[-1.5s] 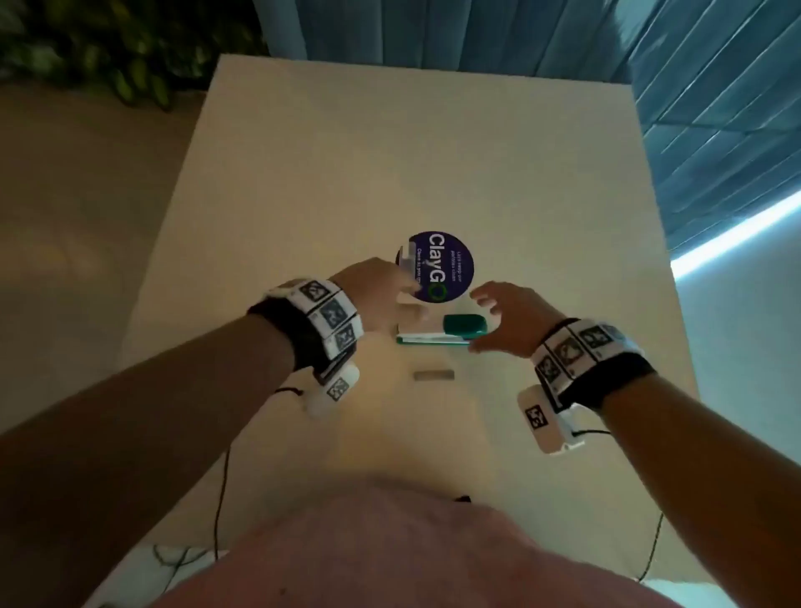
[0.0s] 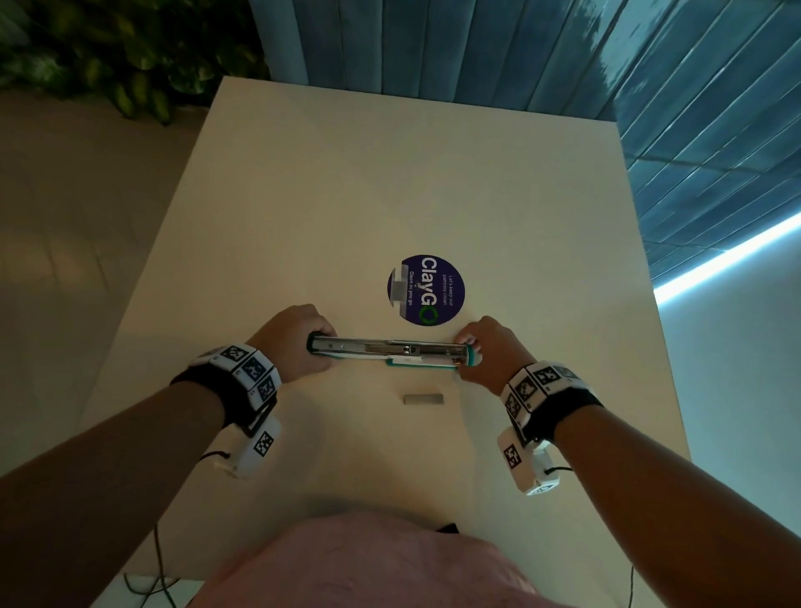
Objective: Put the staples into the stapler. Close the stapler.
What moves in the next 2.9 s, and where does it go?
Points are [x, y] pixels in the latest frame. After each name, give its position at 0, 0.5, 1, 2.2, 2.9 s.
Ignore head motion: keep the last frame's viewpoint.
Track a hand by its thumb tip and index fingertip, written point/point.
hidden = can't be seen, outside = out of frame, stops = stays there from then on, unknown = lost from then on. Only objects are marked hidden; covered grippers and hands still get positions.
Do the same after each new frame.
green and white stapler: [400, 350] [395, 349] [391, 349] [393, 350] [438, 352]
strip of metal staples: [423, 399] [416, 395] [449, 356] hidden hidden
left hand: [333, 363]/[334, 347] [332, 365]/[332, 344] [333, 363]/[334, 343] [328, 354]/[329, 334] [436, 360]/[439, 338]
right hand: [459, 374]/[457, 344] [417, 396]/[412, 385] [444, 356]/[439, 354] [454, 369]/[452, 346] [451, 372]/[451, 348]

